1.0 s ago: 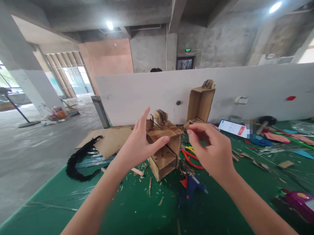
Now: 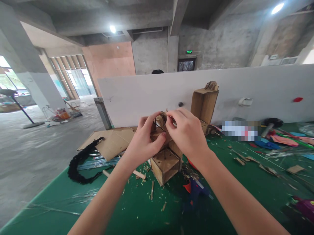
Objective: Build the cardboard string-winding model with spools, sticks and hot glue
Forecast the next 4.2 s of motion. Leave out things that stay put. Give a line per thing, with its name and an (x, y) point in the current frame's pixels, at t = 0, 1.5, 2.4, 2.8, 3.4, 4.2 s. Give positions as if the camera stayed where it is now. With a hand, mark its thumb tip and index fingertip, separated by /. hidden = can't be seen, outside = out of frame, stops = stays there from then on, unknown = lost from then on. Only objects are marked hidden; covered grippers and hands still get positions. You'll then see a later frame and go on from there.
small cardboard piece: (167, 113) (165, 121) (165, 123) (166, 124) (165, 126) (165, 126)
right hand: (170, 118)/(165, 120) (171, 124)/(165, 127) (172, 127)/(166, 129) stops

